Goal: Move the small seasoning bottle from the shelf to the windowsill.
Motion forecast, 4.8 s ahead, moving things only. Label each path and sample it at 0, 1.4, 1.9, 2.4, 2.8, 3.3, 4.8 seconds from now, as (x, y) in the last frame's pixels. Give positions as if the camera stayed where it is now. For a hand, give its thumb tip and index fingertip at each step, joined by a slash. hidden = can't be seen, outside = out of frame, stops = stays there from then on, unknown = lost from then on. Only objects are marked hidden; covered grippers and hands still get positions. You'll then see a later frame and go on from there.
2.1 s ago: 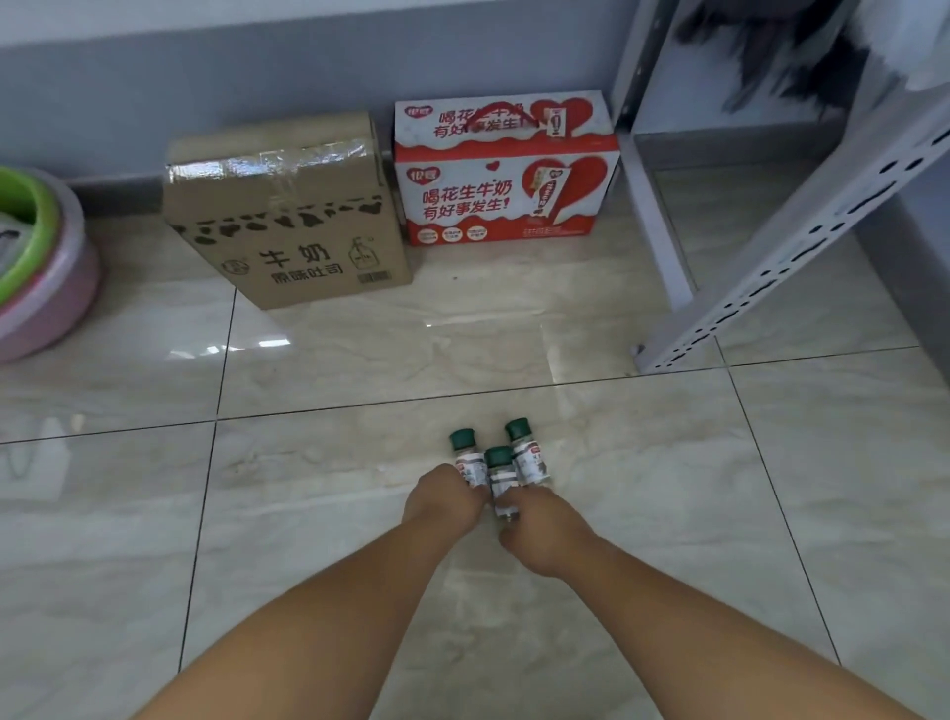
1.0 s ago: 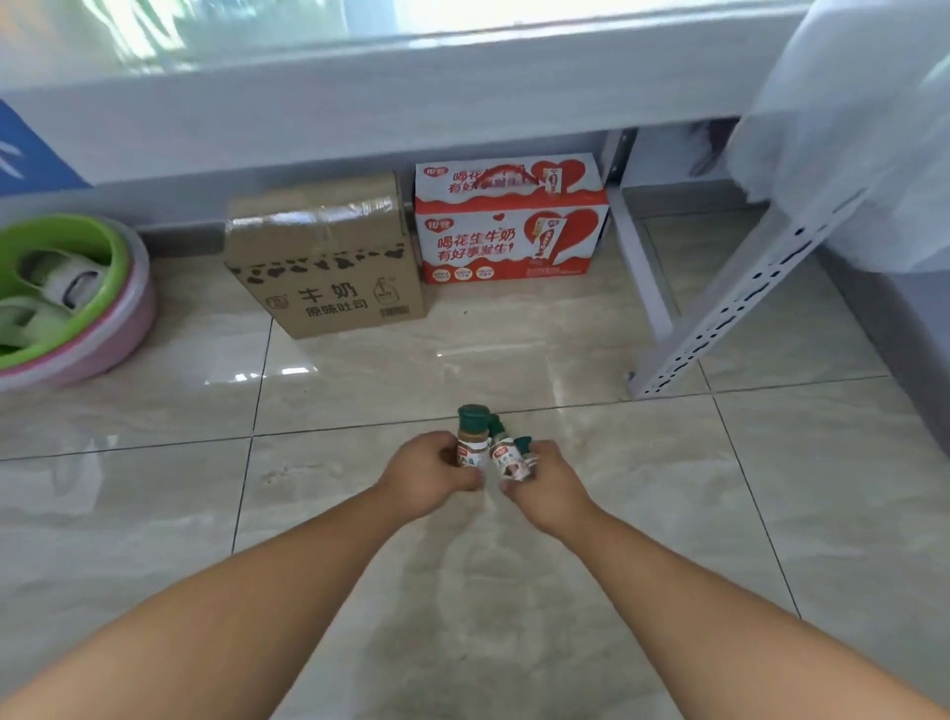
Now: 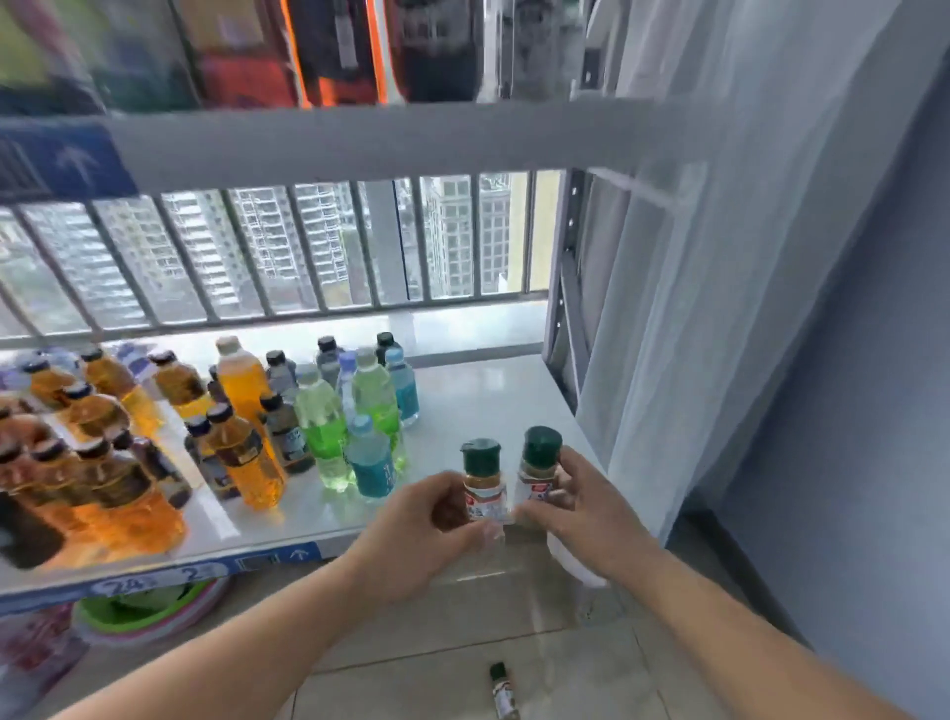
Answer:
green-capped seasoning bottle: (482, 481) outside outside outside outside outside outside
green-capped seasoning bottle: (539, 469) outside outside outside stops
left hand: (491, 531)/(482, 508) outside outside outside outside outside outside
right hand: (511, 505)/(520, 462) outside (578, 33)/(597, 16) (590, 56)/(600, 45) outside outside (588, 145)/(581, 145)

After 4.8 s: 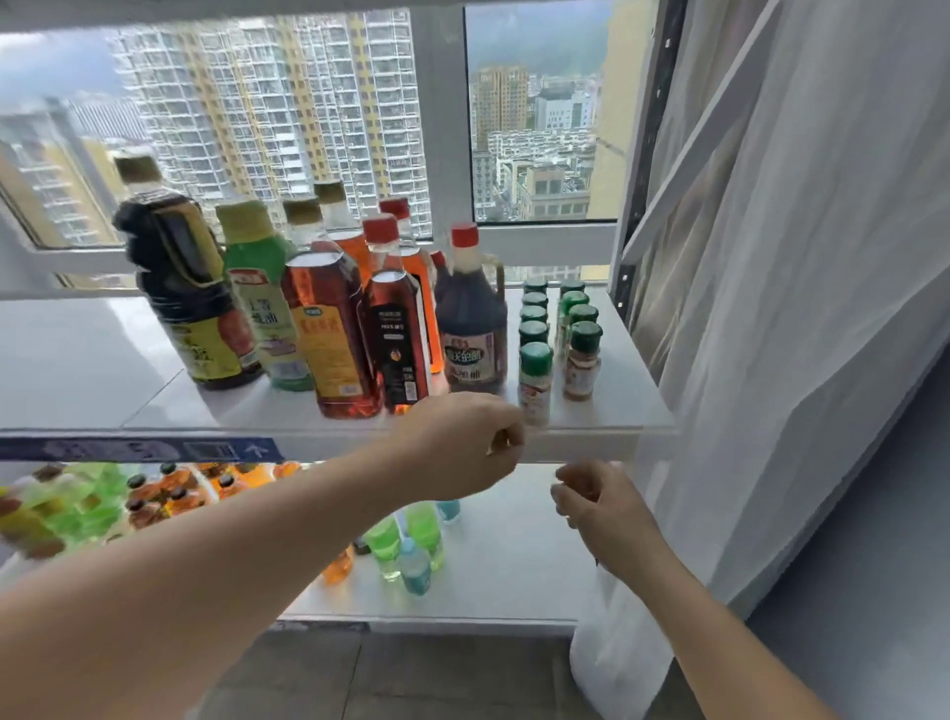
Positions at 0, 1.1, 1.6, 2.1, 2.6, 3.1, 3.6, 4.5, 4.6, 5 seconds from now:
green-capped seasoning bottle: hidden outside outside outside outside outside (421, 713) (397, 520) (421, 496) (550, 436)
left hand: (517, 441)/(517, 442) outside/(373, 705) outside outside outside outside (420, 698)/(421, 696) (321, 511)/(319, 514) (299, 523)/(298, 527) (316, 609)/(308, 617)
right hand: (555, 487)/(555, 476) (480, 711)/(484, 705) outside outside outside outside outside/(429, 714) (384, 566)/(395, 541) (404, 543)/(419, 515) (525, 477)/(541, 463)

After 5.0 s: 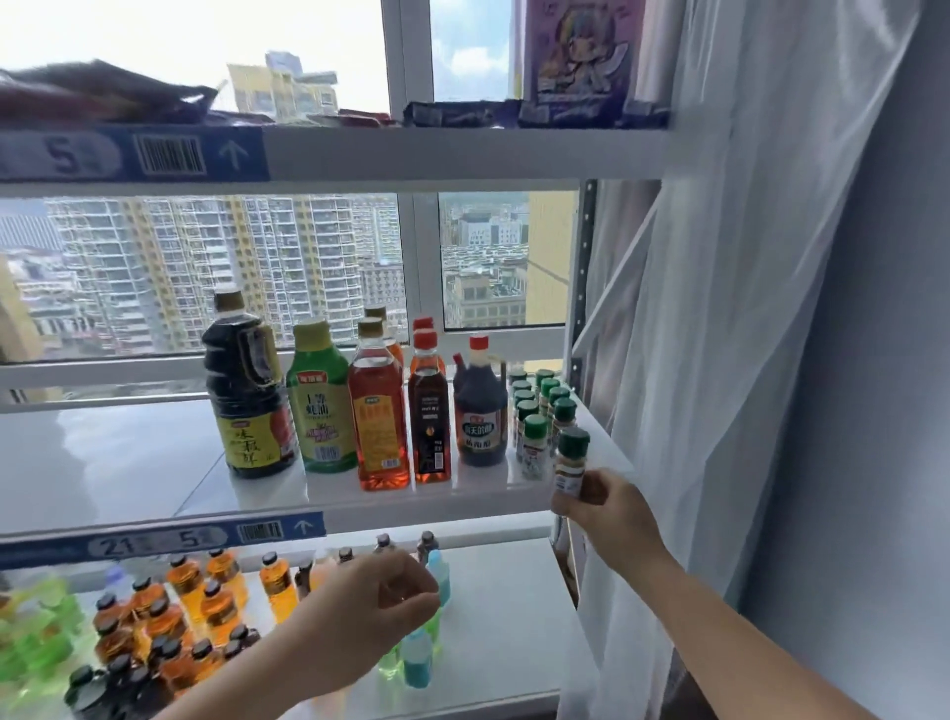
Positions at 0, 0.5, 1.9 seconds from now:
green-capped seasoning bottle: (568, 468) (583, 445) (572, 432)
left hand: (437, 599)/(432, 605) (479, 570)/(475, 574) (564, 475)/(538, 438)
right hand: (552, 502)/(561, 492) (572, 470)/(582, 465) (581, 393)/(548, 408)

